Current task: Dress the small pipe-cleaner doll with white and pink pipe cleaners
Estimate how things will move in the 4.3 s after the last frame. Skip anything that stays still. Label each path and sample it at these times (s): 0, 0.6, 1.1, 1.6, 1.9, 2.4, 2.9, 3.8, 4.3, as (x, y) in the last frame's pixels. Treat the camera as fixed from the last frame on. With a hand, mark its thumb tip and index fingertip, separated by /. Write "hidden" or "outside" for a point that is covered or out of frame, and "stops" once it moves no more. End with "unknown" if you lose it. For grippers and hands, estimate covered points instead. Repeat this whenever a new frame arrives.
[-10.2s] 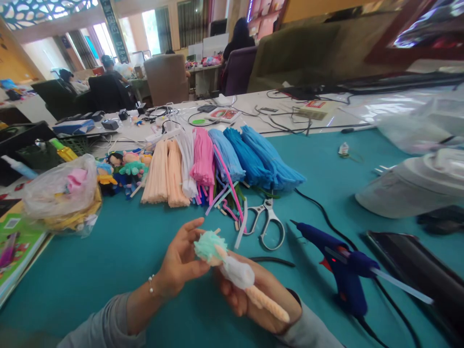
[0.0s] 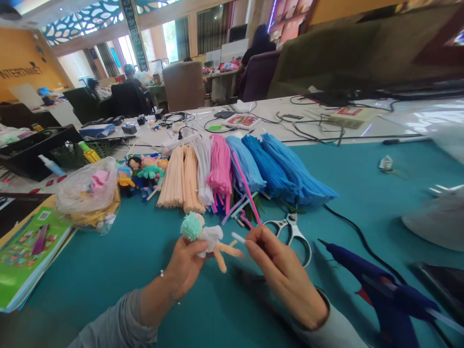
pipe-cleaner doll with mint hair: (207, 238) (215, 244) (214, 243) (209, 244) (205, 241) (210, 247) (211, 253) (217, 275) (224, 295)
short white pipe cleaner: (239, 239) (222, 246) (222, 247) (217, 249) (218, 248) (224, 259) (226, 268) (232, 286) hidden
left hand: (209, 239)/(205, 233) (221, 247)/(216, 240) (222, 248)/(216, 239) (218, 242)/(208, 231) (209, 234)/(202, 230) (212, 243)/(205, 238) (212, 247)/(211, 246) (214, 271)/(215, 269) (225, 298)/(221, 284)
right hand: (246, 236)/(249, 252) (233, 248)/(229, 259) (232, 248)/(229, 259) (226, 252)/(222, 258) (229, 251)/(225, 259) (232, 258)/(229, 267) (230, 262)/(225, 273) (239, 278)/(237, 290) (234, 285)/(239, 293)

